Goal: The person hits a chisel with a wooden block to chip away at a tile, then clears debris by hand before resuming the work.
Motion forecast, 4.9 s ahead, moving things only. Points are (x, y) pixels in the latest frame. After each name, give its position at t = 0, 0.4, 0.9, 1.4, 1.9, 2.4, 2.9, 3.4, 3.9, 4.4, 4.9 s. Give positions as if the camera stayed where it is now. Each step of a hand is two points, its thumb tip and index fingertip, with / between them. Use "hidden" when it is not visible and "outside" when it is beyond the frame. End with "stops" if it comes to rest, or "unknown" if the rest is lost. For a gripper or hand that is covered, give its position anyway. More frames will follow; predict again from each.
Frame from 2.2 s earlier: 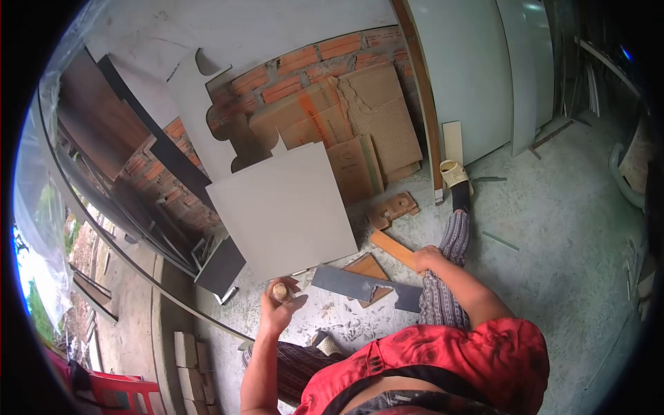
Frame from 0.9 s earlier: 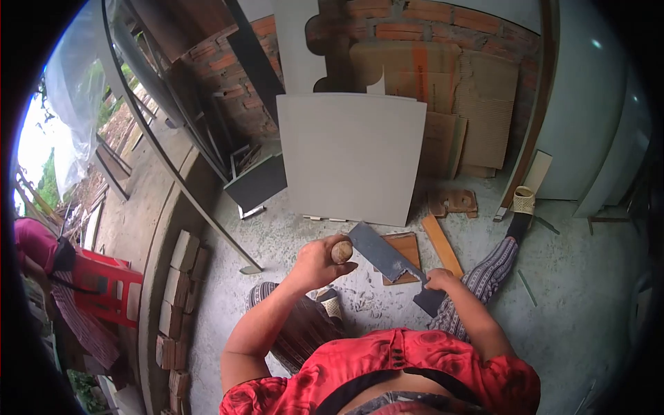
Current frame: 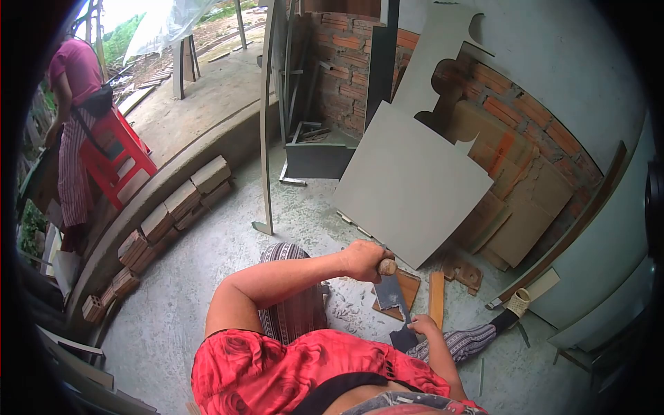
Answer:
wooden-handled chisel: (385, 268) (384, 270) (383, 271) (382, 275) (369, 287) (368, 286) (373, 288) (356, 266) (360, 279) (356, 278) (361, 283)
dark gray notched tile: (396, 301) (393, 301) (391, 299) (391, 298) (389, 292) (389, 299) (393, 296) (428, 275) (409, 260) (372, 255) (353, 297)
small brown wood-grain board: (399, 294) (399, 294) (399, 294) (399, 294) (399, 294) (399, 294) (399, 294) (399, 294) (399, 290) (370, 288) (357, 287)
left hand: (376, 282)/(389, 262) (373, 284)/(387, 265) (372, 283)/(385, 266) (370, 286)/(383, 270) (351, 290)/(366, 283) (347, 293)/(363, 285) (353, 296)/(373, 284) (349, 272)/(360, 262) (351, 275)/(360, 271) (344, 274)/(356, 270) (340, 284)/(356, 278)
right hand: (408, 327)/(412, 323) (408, 327)/(412, 323) (407, 328)/(412, 325) (407, 328)/(412, 322) (408, 326)/(413, 320) (408, 326)/(413, 322) (407, 329)/(412, 324) (406, 317)/(414, 306) (389, 297)/(410, 280) (363, 297)/(375, 276) (445, 308)/(453, 300)

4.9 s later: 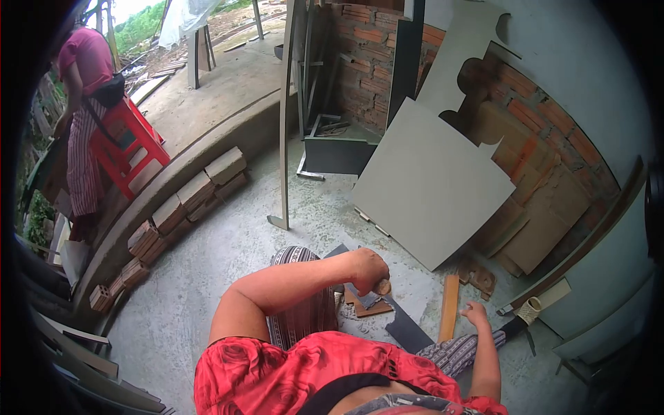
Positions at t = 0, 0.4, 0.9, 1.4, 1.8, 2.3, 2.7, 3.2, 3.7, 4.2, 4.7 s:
wooden-handled chisel: (381, 287) (398, 249) (348, 356) (338, 335) (325, 310) (348, 182) (356, 183) (347, 177) (355, 184) (368, 190) (379, 196)
dark gray notched tile: (385, 299) (385, 299) (385, 299) (385, 299) (385, 299) (387, 294) (400, 285) (386, 277) (373, 280) stops
left hand: (360, 289)/(376, 282) (396, 277)/(410, 258) outside outside (335, 391)/outside (377, 186)/(371, 168) (372, 184)/(370, 161) (368, 183)/(365, 161) (371, 194)/(370, 176) (382, 201)/(383, 185) (390, 211)/(392, 191)
right hand: (459, 313)/(467, 305) (475, 333)/(475, 335) (477, 334)/(478, 336) (477, 333)/(477, 336) (476, 334)/(477, 336) (400, 329)/(419, 313) (394, 333)/(413, 315) (371, 323)/(391, 293) (361, 317)/(386, 289) (356, 314)/(382, 287) (364, 312)/(385, 280)

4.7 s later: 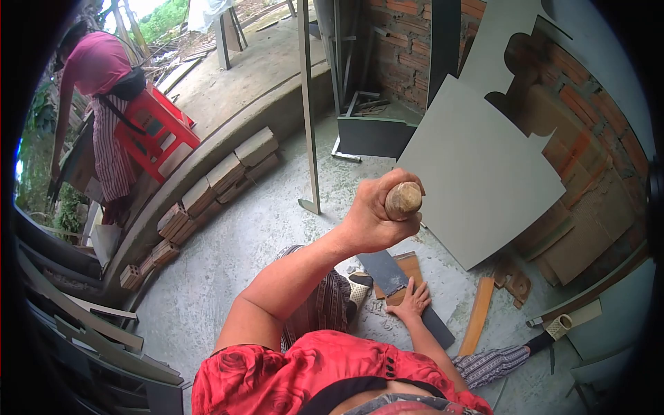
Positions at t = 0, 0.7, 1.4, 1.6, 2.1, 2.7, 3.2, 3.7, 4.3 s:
wooden-handled chisel: (403, 201) (422, 197) (433, 215) (430, 217) (426, 245) (438, 272) (424, 281) (409, 273) (409, 271)
left hand: (416, 220)/(419, 196) (432, 215)/(435, 194) (452, 242)/(446, 210) (445, 247)/(436, 214) (455, 263)/(447, 233) (457, 288)/(450, 262) (433, 296)/(424, 276) (423, 279)/(411, 273) (422, 277)/(413, 265)
right hand: (389, 309)/(416, 278) (418, 301)/(429, 296) (501, 348)/(503, 348) (498, 351)/(496, 353) (489, 397)/(492, 392) (498, 399)/(500, 394) (497, 398)/(503, 393) (495, 394)/(502, 389) (460, 339)/(483, 333)

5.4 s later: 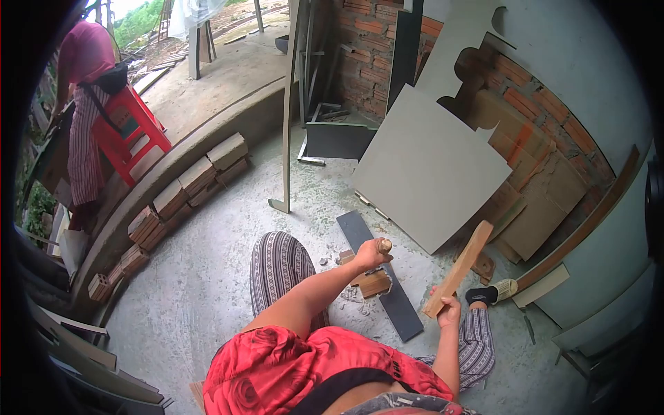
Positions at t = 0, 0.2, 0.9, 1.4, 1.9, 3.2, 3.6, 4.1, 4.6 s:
long orange wooden block: (459, 270) (464, 261) (409, 268) (406, 272) (406, 271) (404, 271) (402, 272) (409, 262) (406, 271)
right hand: (445, 299)/(444, 285) (444, 299)/(449, 282) (406, 309)/(422, 292) (400, 312)/(416, 295) (399, 310)/(416, 296) (397, 311)/(418, 296) (396, 313)/(416, 297) (398, 310)/(418, 289) (397, 308)/(414, 295)

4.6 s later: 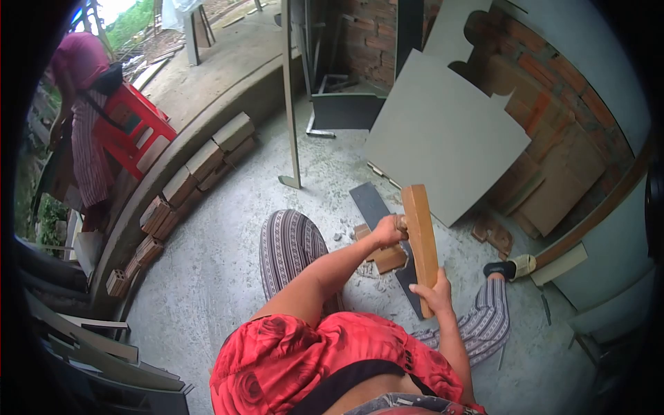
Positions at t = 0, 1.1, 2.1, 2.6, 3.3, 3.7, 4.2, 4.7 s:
wooden-handled chisel: (398, 226) (383, 233) (387, 227) (390, 226) (392, 226) (394, 225) (388, 209) (351, 183)
long orange wooden block: (422, 247) (405, 248) (427, 256) (421, 237) (438, 236) (418, 243) (434, 270) (438, 274)
left hand: (406, 237)/(408, 224) (397, 232)/(394, 222) (398, 229)/(394, 223) (402, 231)/(399, 222) (404, 234)/(399, 225) (407, 235)/(404, 224) (404, 210)/(398, 205) (365, 173)/(357, 173)
right hand: (413, 287)/(430, 273) (406, 288)/(426, 269) (419, 277)/(421, 278) (412, 287)/(435, 267) (421, 287)/(439, 265) (415, 288)/(434, 270) (424, 290)/(442, 284) (468, 396)/(455, 373)

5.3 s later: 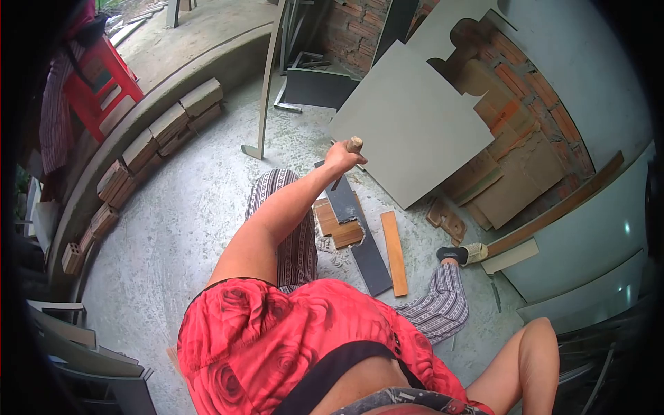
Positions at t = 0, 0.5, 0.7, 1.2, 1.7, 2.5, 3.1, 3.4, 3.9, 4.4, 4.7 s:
wooden-handled chisel: (348, 159) (350, 155) (355, 158) (353, 161) (344, 160) (341, 167) (349, 175) (356, 178) (355, 177) (349, 187) (350, 188)
left hand: (363, 162)/(356, 154) (364, 166)/(358, 150) (368, 170)/(362, 153) (366, 174)/(359, 160) (358, 171)/(352, 158) (359, 171)/(353, 163) (366, 184)/(359, 176) (367, 190)/(362, 179) (369, 188)/(361, 175) (366, 193)/(358, 187) (369, 194)/(358, 187)
right hand: (464, 386)/(431, 377) outside/(409, 412) outside outside (479, 386)/(446, 382) (475, 380)/(446, 375) (472, 355)/(439, 346) (470, 351)/(439, 341) (477, 304)/(453, 279) (387, 278)/(407, 268) (390, 275)/(407, 265)

